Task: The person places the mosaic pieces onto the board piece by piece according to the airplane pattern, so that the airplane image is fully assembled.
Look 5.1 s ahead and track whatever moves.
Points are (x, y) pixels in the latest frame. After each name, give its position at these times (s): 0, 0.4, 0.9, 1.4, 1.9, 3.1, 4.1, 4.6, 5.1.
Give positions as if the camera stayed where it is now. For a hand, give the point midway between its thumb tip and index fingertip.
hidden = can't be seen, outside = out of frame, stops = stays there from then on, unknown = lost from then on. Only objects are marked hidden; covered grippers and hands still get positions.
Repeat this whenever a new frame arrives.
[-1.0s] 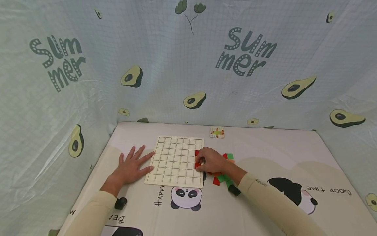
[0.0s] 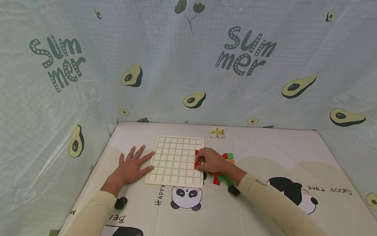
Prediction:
orange square tile: hidden hidden hidden (231, 164) (238, 163) (235, 162) (217, 161) (209, 163) (204, 164)
right hand: (194, 166) (193, 165) (205, 165) (224, 164) (232, 163) (233, 164) (214, 164) (207, 166) (201, 167)

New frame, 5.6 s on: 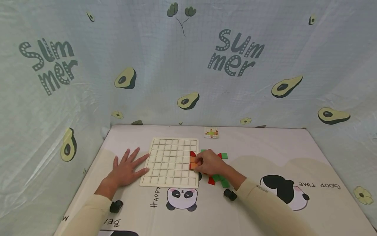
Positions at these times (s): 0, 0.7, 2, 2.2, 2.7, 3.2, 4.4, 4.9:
orange square tile: (194, 166) (189, 167) (185, 166) stops
right hand: (192, 168) (188, 169) (183, 167) (183, 168) (184, 167) (202, 167) (216, 172) (213, 170)

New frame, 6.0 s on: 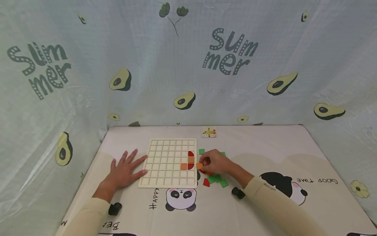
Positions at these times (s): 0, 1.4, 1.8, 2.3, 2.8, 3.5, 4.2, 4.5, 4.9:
orange square tile: (200, 167) (187, 164) (186, 162) stops
right hand: (197, 167) (185, 165) (183, 164) (183, 162) (182, 160) (182, 160) (182, 160) (183, 160) (193, 162)

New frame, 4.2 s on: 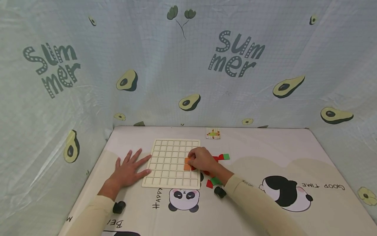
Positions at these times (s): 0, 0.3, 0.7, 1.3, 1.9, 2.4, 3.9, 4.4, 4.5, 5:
right hand: (185, 161) (186, 161) (196, 163) (212, 166) (212, 168) (212, 167) (207, 159) (207, 159) (207, 160) (202, 160)

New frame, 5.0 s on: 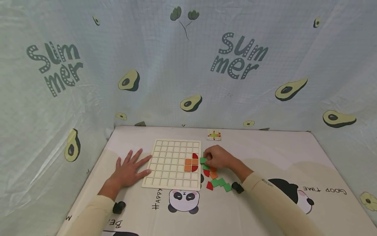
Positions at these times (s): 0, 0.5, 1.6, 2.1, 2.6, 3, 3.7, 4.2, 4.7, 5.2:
green square tile: (203, 161) (196, 161) (184, 161) stops
right hand: (202, 162) (195, 162) (183, 162) (181, 161) (180, 161) (180, 161) (201, 153) (222, 154) (225, 160) (225, 159)

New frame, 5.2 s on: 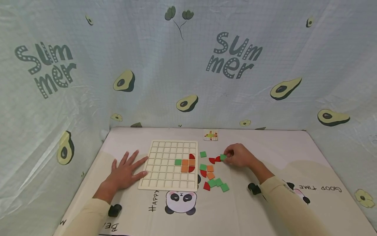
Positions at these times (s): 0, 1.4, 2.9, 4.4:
green square tile: (223, 157) (204, 162) (186, 167) (178, 168)
right hand: (222, 159) (202, 164) (184, 169) (176, 170)

